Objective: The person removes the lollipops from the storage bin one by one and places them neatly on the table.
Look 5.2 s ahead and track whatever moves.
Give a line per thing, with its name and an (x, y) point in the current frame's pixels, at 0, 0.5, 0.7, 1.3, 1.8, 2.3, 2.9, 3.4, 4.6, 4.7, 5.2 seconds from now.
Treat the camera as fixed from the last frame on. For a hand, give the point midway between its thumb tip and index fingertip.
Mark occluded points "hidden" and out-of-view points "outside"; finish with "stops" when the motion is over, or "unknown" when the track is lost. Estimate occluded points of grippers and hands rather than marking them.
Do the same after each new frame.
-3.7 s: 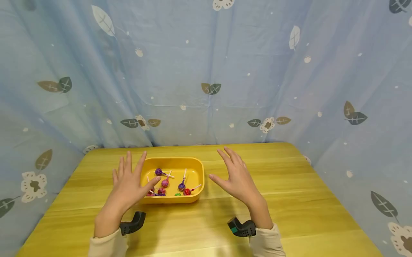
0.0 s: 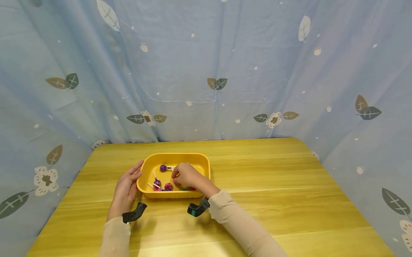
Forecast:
pink lollipop: hidden (182, 171) (187, 169) (206, 164) (217, 163) (220, 168) (221, 171) (221, 171) (220, 175) stops
right hand: (170, 180) (177, 170) (182, 167) (204, 161) (214, 160) (216, 169) (217, 172) (217, 172) (210, 159) (206, 160) (179, 165)

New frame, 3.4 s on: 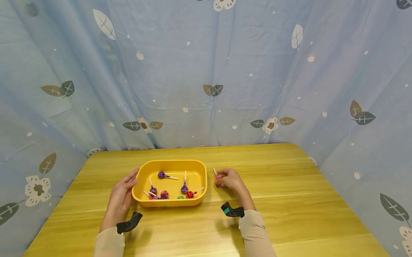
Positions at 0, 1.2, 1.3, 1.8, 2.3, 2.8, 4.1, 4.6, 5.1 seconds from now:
pink lollipop: (164, 194) (164, 194) (164, 194) (164, 194) (164, 194) (164, 194) (164, 189) (171, 184) (181, 180)
right hand: (214, 178) (207, 165) (202, 166) (175, 171) (163, 181) (159, 187) (161, 190) (167, 184) (177, 178)

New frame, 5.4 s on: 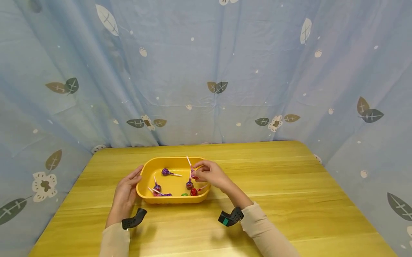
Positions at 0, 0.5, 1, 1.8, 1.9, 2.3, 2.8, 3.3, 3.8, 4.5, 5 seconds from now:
pink lollipop: (194, 173) (206, 170) (216, 170) (228, 175) (229, 176) (229, 178) stops
right hand: (190, 171) (203, 162) (214, 163) (224, 170) (225, 171) (225, 173) (223, 173) (223, 174) (224, 174) (225, 172) (219, 166)

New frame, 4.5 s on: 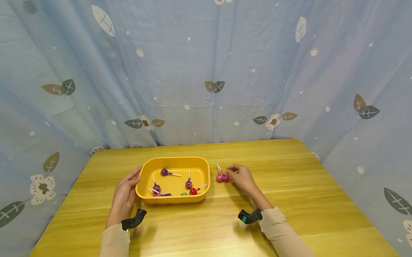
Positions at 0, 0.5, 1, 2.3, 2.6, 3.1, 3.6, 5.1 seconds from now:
purple lollipop: (156, 188) (156, 188) (156, 188) (156, 188) (156, 188) (156, 186) (155, 185) (179, 171)
right hand: (224, 171) (218, 166) (204, 162) (154, 179) (151, 181) (149, 187) (149, 186) (174, 171)

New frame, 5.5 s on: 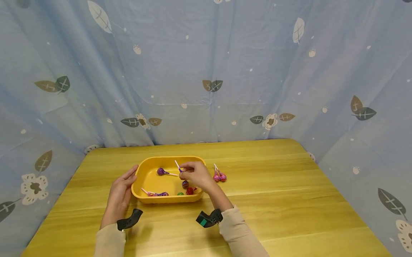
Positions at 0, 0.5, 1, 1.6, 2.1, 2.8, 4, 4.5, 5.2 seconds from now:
purple lollipop: (182, 171) (190, 172) (200, 167) (211, 163) (222, 163) (228, 170) (230, 177) stops
right hand: (177, 171) (185, 172) (195, 166) (208, 161) (219, 160) (225, 165) (226, 172) stops

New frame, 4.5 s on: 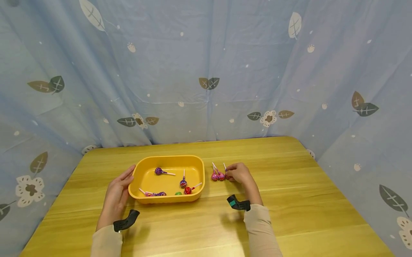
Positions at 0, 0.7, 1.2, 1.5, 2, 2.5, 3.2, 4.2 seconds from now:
right hand: (224, 172) (224, 171) (224, 166) (221, 162) (201, 163) (177, 169) (154, 185) (155, 194)

